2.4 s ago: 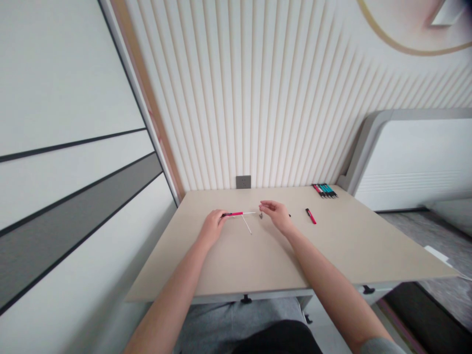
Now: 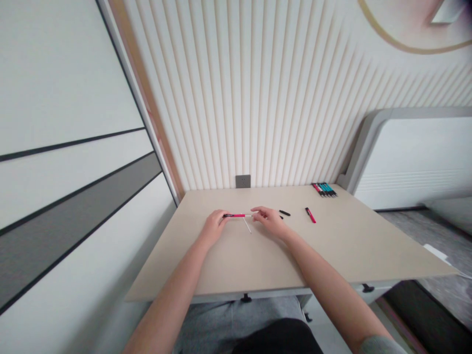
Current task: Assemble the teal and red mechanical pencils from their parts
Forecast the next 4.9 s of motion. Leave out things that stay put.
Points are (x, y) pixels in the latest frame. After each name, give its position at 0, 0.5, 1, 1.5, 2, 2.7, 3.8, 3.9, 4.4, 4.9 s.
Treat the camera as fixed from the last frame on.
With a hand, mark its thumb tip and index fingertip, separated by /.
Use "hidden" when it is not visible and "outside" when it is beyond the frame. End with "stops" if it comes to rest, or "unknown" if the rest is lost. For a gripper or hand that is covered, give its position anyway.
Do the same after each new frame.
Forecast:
black pencil grip: (281, 217) (281, 217) (281, 217) (277, 213) (264, 209) (257, 214) (254, 216) stops
right hand: (256, 215)/(251, 213) (267, 212)/(263, 211) (286, 207)/(281, 206) (277, 216)/(276, 216) (263, 212)/(260, 211) (256, 217)/(254, 215) (254, 219)/(250, 217) (253, 219)/(249, 217) (253, 219)/(249, 215) (257, 213)/(255, 226)

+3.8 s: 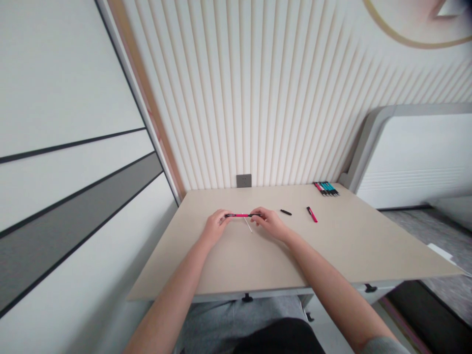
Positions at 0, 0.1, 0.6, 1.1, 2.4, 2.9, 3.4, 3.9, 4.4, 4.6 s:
right hand: (254, 218)/(250, 216) (254, 219)/(250, 217) (253, 219)/(250, 214) (257, 212)/(255, 225) (257, 214)/(259, 228) (257, 215)/(259, 227) (256, 218)/(256, 225) (266, 213)/(262, 210) (265, 217)/(264, 218) (265, 215)/(264, 214)

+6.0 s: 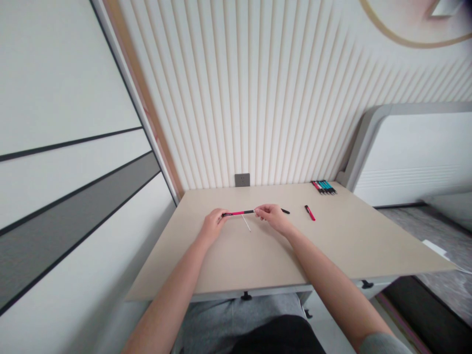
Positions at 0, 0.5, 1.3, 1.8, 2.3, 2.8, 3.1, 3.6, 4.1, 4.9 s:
red mechanical pencil barrel: (234, 213) (233, 214) (235, 214) (234, 214) (235, 215) (242, 209) (242, 209) (243, 208) (242, 208) (234, 210)
left hand: (228, 217)/(230, 215) (228, 215)/(229, 214) (229, 217)/(230, 216) (228, 216)/(229, 216) (230, 218)/(231, 215) (229, 217)/(230, 209) (230, 219)/(233, 211) (229, 219)/(232, 209) (230, 218)/(231, 209) (224, 209)/(222, 207)

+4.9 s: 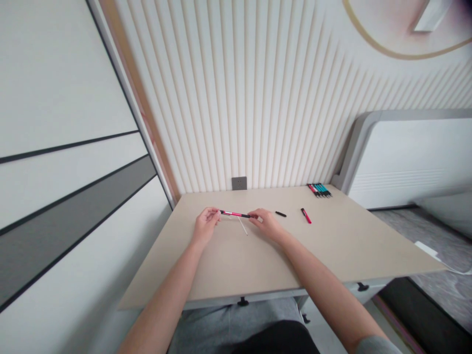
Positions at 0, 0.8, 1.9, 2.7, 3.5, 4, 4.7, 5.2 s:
red mechanical pencil barrel: (232, 213) (234, 215) (314, 189) (313, 188) (314, 188) (314, 188) hidden hidden
left hand: (221, 213)/(219, 211) (222, 215)/(222, 209) (231, 223)/(234, 224) (232, 223)/(236, 225) (232, 223)/(235, 225) (230, 222)/(233, 224) (225, 222)/(228, 222) (225, 222)/(228, 223)
right hand: (251, 220)/(247, 217) (254, 217)/(252, 217) (314, 197)/(318, 201) (317, 197)/(319, 200) (317, 197)/(321, 200) (318, 197)/(319, 200) (276, 210)/(277, 208) (279, 214)/(278, 214)

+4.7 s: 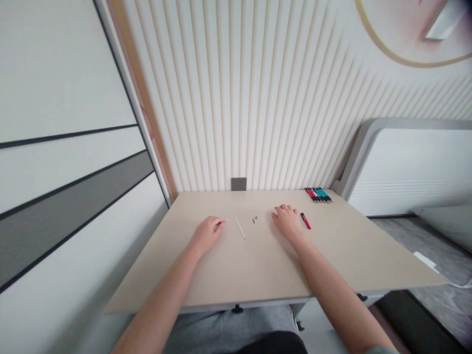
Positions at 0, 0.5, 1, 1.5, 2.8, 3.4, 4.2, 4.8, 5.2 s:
red mechanical pencil barrel: (305, 220) (305, 220) (301, 215) (238, 227) (223, 214) (233, 221) (228, 216) (228, 215) (231, 219)
white inner lead tube: (240, 228) (240, 228) (240, 228) (240, 228) (240, 228) (240, 228) (237, 229) (253, 216) (251, 216)
left hand: (222, 224)/(226, 225) (222, 225)/(225, 225) (223, 225)/(226, 226) (229, 230)/(232, 222) (214, 217)/(217, 215) (225, 225)/(227, 222) (223, 221)/(224, 219) (221, 222)/(223, 219) (224, 224)/(227, 222)
right hand: (275, 214)/(276, 212) (278, 218)/(277, 218) (305, 217)/(304, 218) (242, 230)/(236, 226) (242, 217)/(239, 218) (246, 221)/(243, 220) (247, 231)/(246, 235) (264, 215)/(259, 216) (263, 218)/(258, 218)

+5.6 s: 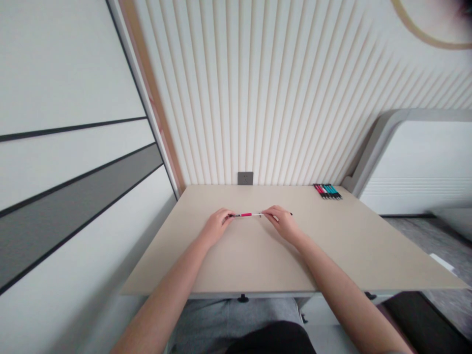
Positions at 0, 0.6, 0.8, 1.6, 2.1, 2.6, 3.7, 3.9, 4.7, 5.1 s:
white inner lead tube: (257, 214) (257, 210) (257, 215) (255, 221) (255, 209) (253, 205) (252, 215) (252, 215) (255, 218) (256, 218)
right hand: (266, 215)/(261, 216) (270, 212)/(265, 213) (266, 216)/(261, 216) (261, 219)/(257, 216) (275, 214)/(270, 212) (263, 216)/(261, 216) (267, 216)/(265, 218) (266, 216)/(263, 215) (262, 220)/(258, 216) (262, 217)/(259, 212)

